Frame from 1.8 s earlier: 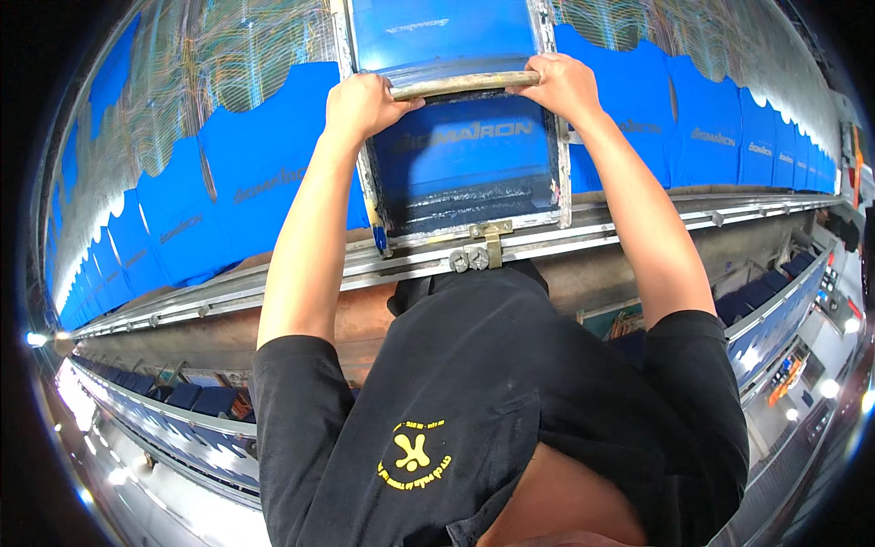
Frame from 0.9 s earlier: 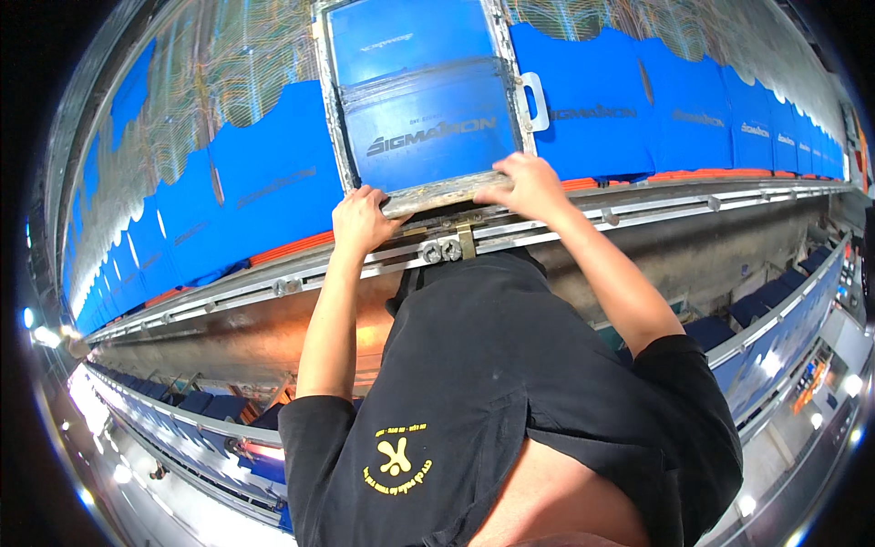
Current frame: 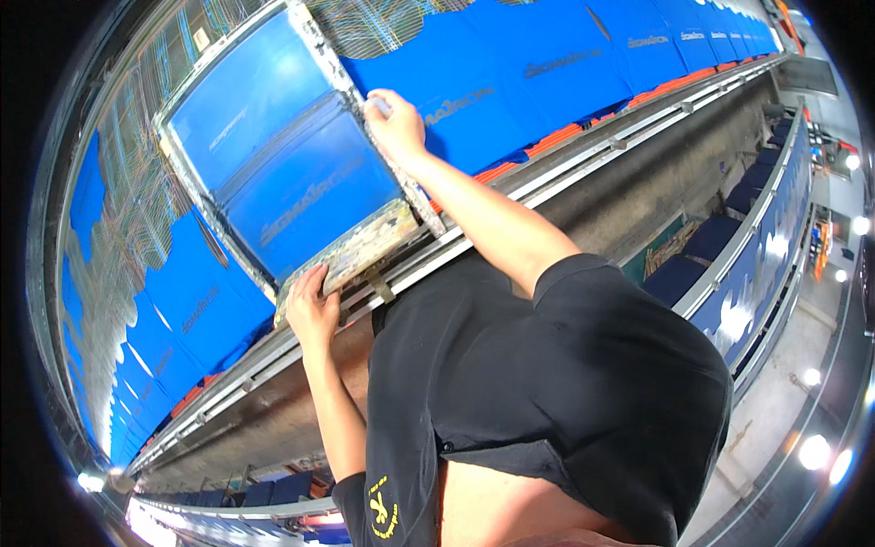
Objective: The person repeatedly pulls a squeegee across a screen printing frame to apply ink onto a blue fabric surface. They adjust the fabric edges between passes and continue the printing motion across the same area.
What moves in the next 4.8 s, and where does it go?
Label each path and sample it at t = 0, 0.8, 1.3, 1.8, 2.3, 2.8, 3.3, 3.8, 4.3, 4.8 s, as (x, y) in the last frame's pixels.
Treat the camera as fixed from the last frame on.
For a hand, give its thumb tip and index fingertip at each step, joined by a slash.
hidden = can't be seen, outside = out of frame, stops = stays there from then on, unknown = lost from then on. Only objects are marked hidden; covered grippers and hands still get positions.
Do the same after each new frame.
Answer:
ink-stained wooden squeegee: (349, 256) (338, 260) (326, 266) (312, 285) (310, 290) (318, 287) (318, 270) (324, 269) stops
metal screen printing frame with blue mesh: (280, 148) (291, 159) (278, 166) (256, 173) (251, 174) (262, 176) (276, 158) (280, 153) (281, 155) (279, 163)
left hand: (324, 296)/(318, 271) (332, 279)/(326, 258) (306, 294)/(306, 270) (298, 303)/(295, 283) (297, 307)/(295, 285) (301, 307)/(298, 286) (300, 300)/(301, 273) (304, 300)/(304, 272) (304, 300)/(305, 273) (302, 313)/(291, 289)
right hand: (363, 108)/(368, 98) (344, 131)/(366, 106) (573, 134)/(575, 138) (569, 142)/(577, 152) (566, 148)/(577, 154) (566, 145)/(573, 130) (528, 111)/(541, 91) (526, 114)/(538, 94) (527, 117)/(540, 96) (468, 171)/(467, 156)

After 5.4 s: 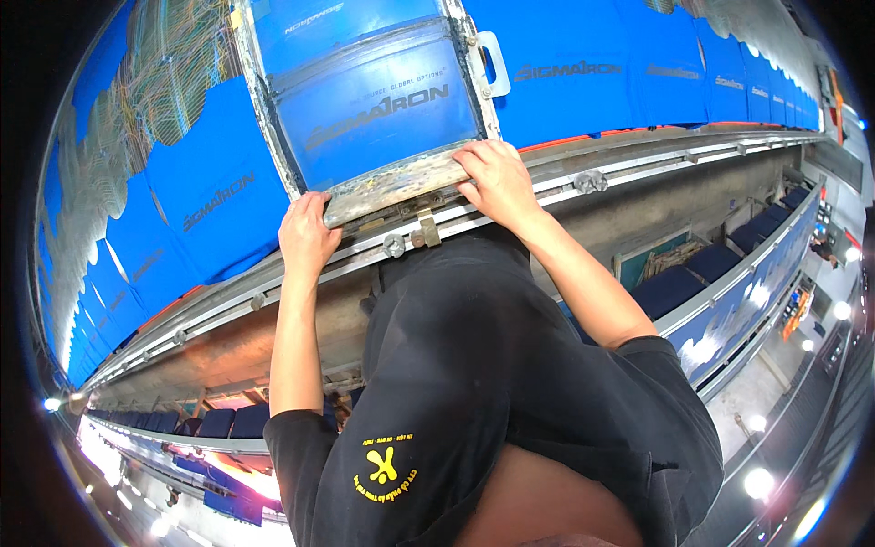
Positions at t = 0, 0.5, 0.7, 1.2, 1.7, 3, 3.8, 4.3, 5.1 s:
ink-stained wooden squeegee: (394, 187) (389, 182) (388, 186) (396, 188) (386, 240) (411, 208) hidden hidden hidden
metal screen printing frame with blue mesh: (362, 57) (359, 63) (347, 66) (344, 61) outside (359, 86) (176, 148) (166, 165) (167, 164)
left hand: (330, 226)/(324, 198) (327, 220)/(321, 199) (331, 223)/(322, 203) (340, 228)/(331, 200) (340, 283)/(332, 248) (351, 247)/(348, 224) (286, 332)/(279, 325) (284, 351)/(279, 345) (284, 359)/(280, 351)
right hand: (460, 184)/(457, 158) (455, 179)/(455, 159) (460, 148)/(466, 126) (470, 37)/(474, 50) outside outside (241, 364)/(195, 286) (310, 201)/(297, 182) (316, 211)/(307, 204)

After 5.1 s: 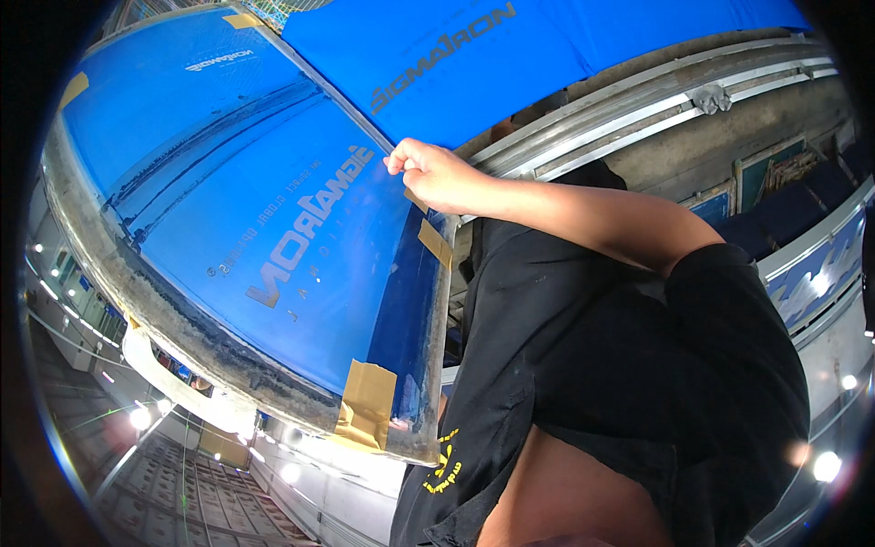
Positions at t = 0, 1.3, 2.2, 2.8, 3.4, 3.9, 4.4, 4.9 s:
ink-stained wooden squeegee: hidden hidden (502, 141) (498, 127) (452, 82) (444, 60) (474, 134) hidden
metal screen printing frame with blue mesh: (232, 171) (242, 137) (380, 89) (390, 33) (389, 7) (382, 6) (383, 1) hidden
left hand: (407, 317)/(402, 310) (392, 280)/(386, 269) (465, 182)/(453, 159) (468, 164)/(459, 140) (433, 109)/(429, 83) (428, 99)/(426, 64) (463, 160)/(459, 124) unknown
right hand: (409, 173)/(396, 168) (274, 462)/(202, 341) outside outside outside outside unknown

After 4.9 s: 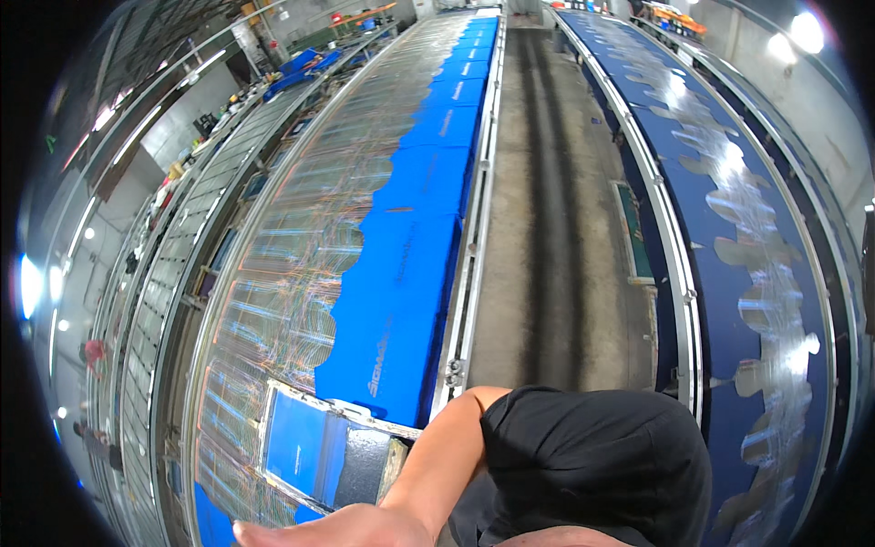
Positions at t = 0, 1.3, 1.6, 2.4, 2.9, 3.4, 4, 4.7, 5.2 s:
ink-stained wooden squeegee: (390, 479) (399, 491) (348, 480) (337, 463) (373, 475) (363, 481) (337, 462) (374, 482) (338, 462)
metal screen printing frame with blue mesh: (328, 451) (330, 467) (332, 460) (324, 468) stops

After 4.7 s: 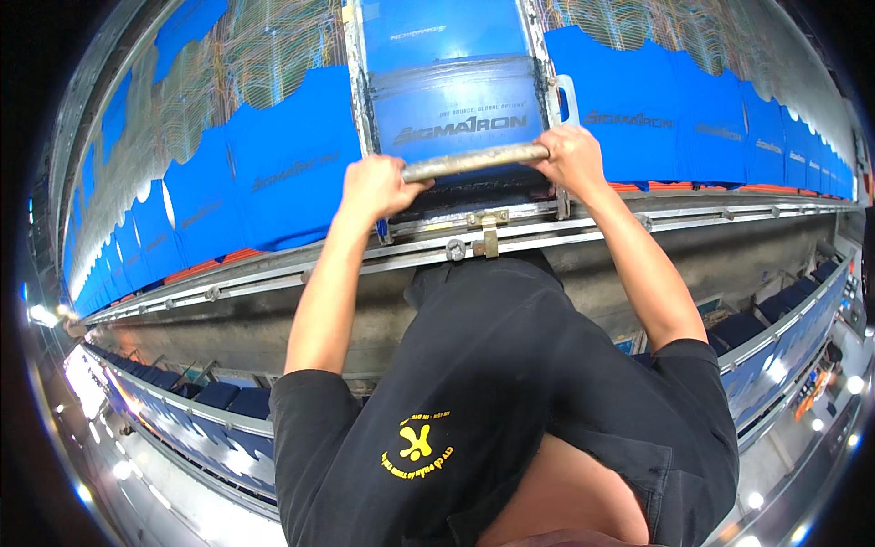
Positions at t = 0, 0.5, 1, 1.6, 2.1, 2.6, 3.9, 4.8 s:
ink-stained wooden squeegee: (473, 161) (462, 91) (469, 142) (474, 194) (360, 212) (284, 195) (311, 226) (297, 115)
metal screen printing frame with blue mesh: (451, 75) (451, 75) (451, 75) (448, 84) (332, 104) (298, 117) (296, 136) (299, 125)
left hand: (430, 184)/(397, 179) (422, 106)/(388, 103) (430, 168)/(402, 157) (452, 207)/(457, 187) (352, 232)/(358, 203) (276, 213)/(282, 189) (290, 251)/(295, 224) (271, 140)/(274, 120)
right hand: (526, 158)/(544, 149) (511, 88)/(525, 77) (530, 144)/(533, 126) (560, 77)/(562, 75) (457, 68)/(464, 63) (387, 90)/(394, 89) (357, 93)/(379, 84) (393, 90)/(396, 95)

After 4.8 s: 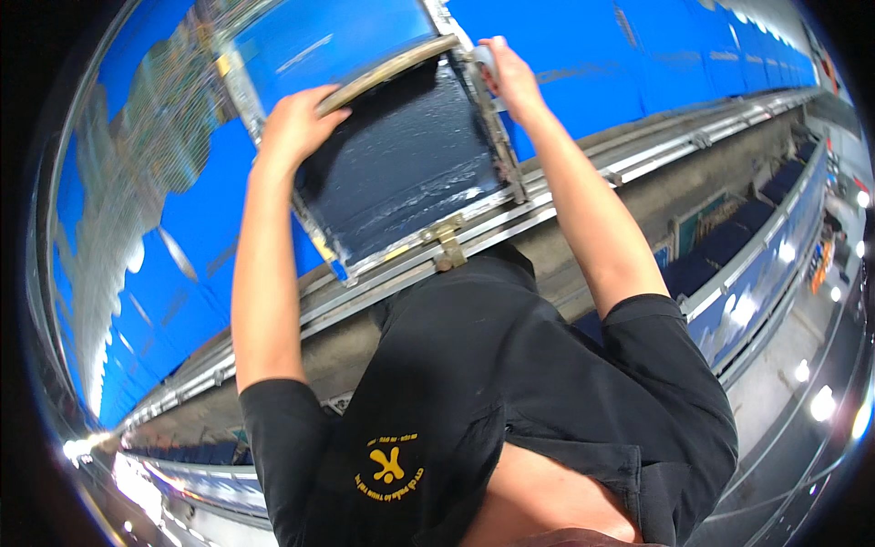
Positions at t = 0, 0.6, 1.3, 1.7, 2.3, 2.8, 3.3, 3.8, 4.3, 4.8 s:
ink-stained wooden squeegee: (372, 78) (343, 97) (408, 203) (368, 111) (378, 128) (412, 189) (358, 81) (388, 153) (409, 202) (408, 211)
metal screen printing frame with blue mesh: (366, 93) (358, 94) (358, 94) (358, 94) (358, 94) (358, 94) (358, 94) (358, 94) (358, 94) (345, 92)
left hand: (342, 113)/(333, 91) (315, 134)/(289, 136) (370, 243)/(347, 223) (330, 154)/(297, 148) (349, 169)/(319, 164) (376, 235)/(346, 233) (322, 120)/(295, 125) (356, 194)/(328, 186) (371, 240)/(346, 221) (394, 237)/(394, 204)
right hand: (496, 40)/(477, 49) (402, 82)/(413, 63) (469, 181)/(475, 170) (424, 95)/(445, 76) (436, 108)/(444, 89) (464, 167)/(479, 149) (408, 69)/(429, 48) (443, 137)/(457, 120) (463, 183)/(465, 147) (460, 29)/(464, 29)

